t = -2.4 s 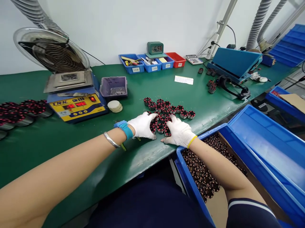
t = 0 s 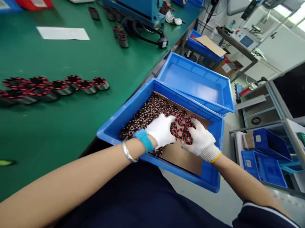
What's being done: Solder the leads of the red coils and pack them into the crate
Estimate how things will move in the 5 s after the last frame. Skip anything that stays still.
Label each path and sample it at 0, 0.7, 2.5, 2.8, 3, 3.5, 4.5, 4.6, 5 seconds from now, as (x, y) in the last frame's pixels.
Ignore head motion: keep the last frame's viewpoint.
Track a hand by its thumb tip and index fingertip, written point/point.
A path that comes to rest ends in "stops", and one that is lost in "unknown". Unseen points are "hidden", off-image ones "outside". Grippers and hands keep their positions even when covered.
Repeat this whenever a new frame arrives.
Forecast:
bunch of red coils: (183, 129) (186, 139) (183, 145) (185, 144) (183, 145) (183, 145) (186, 141) (188, 140) (193, 140)
left hand: (173, 138)/(173, 118) (178, 145)/(182, 139) (173, 155)/(175, 150) unknown
right hand: (181, 141)/(186, 131) (190, 142)/(193, 134) (182, 128)/(181, 127) (185, 131)/(186, 124) (187, 146)/(187, 132) (188, 149)/(186, 132) (178, 158)/(179, 148) (177, 161)/(175, 151) (172, 159)/(177, 152)

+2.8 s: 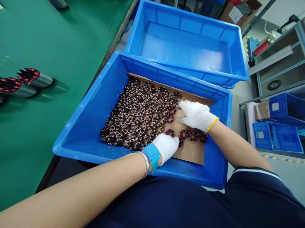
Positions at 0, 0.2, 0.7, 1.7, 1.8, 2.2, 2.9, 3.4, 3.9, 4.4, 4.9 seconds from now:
bunch of red coils: (183, 135) (180, 136) (181, 136) (184, 132) (187, 130) (192, 129) (191, 127) (190, 126) (175, 135) (176, 134) (173, 129)
right hand: (180, 120)/(182, 110) (185, 138)/(184, 120) (188, 139)/(183, 120) (177, 152)/(177, 139) (175, 155)/(173, 144) (170, 153)/(175, 144) (194, 134)/(192, 120) (189, 137)/(187, 120) (172, 142)/(177, 128) (180, 139)/(179, 125) (184, 121)/(180, 110)

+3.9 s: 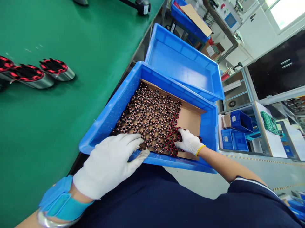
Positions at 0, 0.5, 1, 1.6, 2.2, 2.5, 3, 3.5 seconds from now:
bunch of red coils: (19, 75) (19, 75) (19, 75) (19, 75) (19, 75) (19, 75) (19, 75) outside
right hand: (175, 143)/(178, 131) (182, 140)/(179, 128) (185, 125)/(181, 116) (187, 146)/(187, 141) (183, 146)/(183, 138) (188, 123)/(190, 116) (187, 115)/(188, 109) (83, 102)/(57, 54)

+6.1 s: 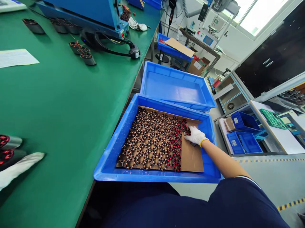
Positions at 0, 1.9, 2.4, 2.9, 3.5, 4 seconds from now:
bunch of red coils: hidden hidden (197, 160) (191, 151) (185, 155) (185, 160)
right hand: (185, 136)/(188, 129) (185, 142)/(185, 137) (193, 128)/(192, 125) (190, 139)/(189, 134) (189, 155)/(188, 149) (189, 169)/(187, 160)

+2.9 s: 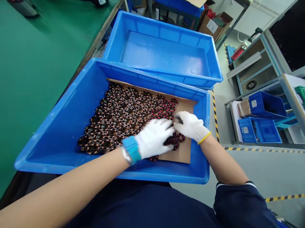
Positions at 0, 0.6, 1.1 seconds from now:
bunch of red coils: (173, 139) (170, 142) (169, 148)
left hand: (171, 146)/(174, 130) (116, 149)/(116, 133) (115, 153)/(115, 139)
right hand: (175, 123)/(175, 118) (173, 143)/(176, 135) (171, 159)/(173, 147)

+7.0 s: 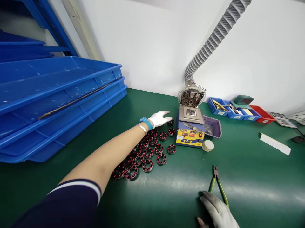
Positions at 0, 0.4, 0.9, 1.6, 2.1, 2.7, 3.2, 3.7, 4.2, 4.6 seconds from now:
red and black coil: (108, 170) (108, 170) (108, 170) (108, 204) (196, 211) (194, 185) (185, 181) (195, 181) (198, 181) (199, 177)
left hand: (170, 120)/(169, 116) (168, 135)/(169, 132) (108, 167)/(108, 148) (126, 209)/(117, 192) (196, 215)/(195, 191) (196, 190)/(197, 170) (187, 188)/(189, 169) (198, 186)/(197, 161) (200, 191)/(197, 188) (185, 174)/(184, 178)
right hand: (201, 216)/(201, 199) (202, 217)/(202, 199) (203, 212)/(205, 195) outside/(188, 205) (205, 225)/(200, 197) (202, 192)/(197, 173) (203, 179)/(199, 183) (198, 186)/(197, 171) (203, 190)/(205, 171) (201, 183)/(202, 168)

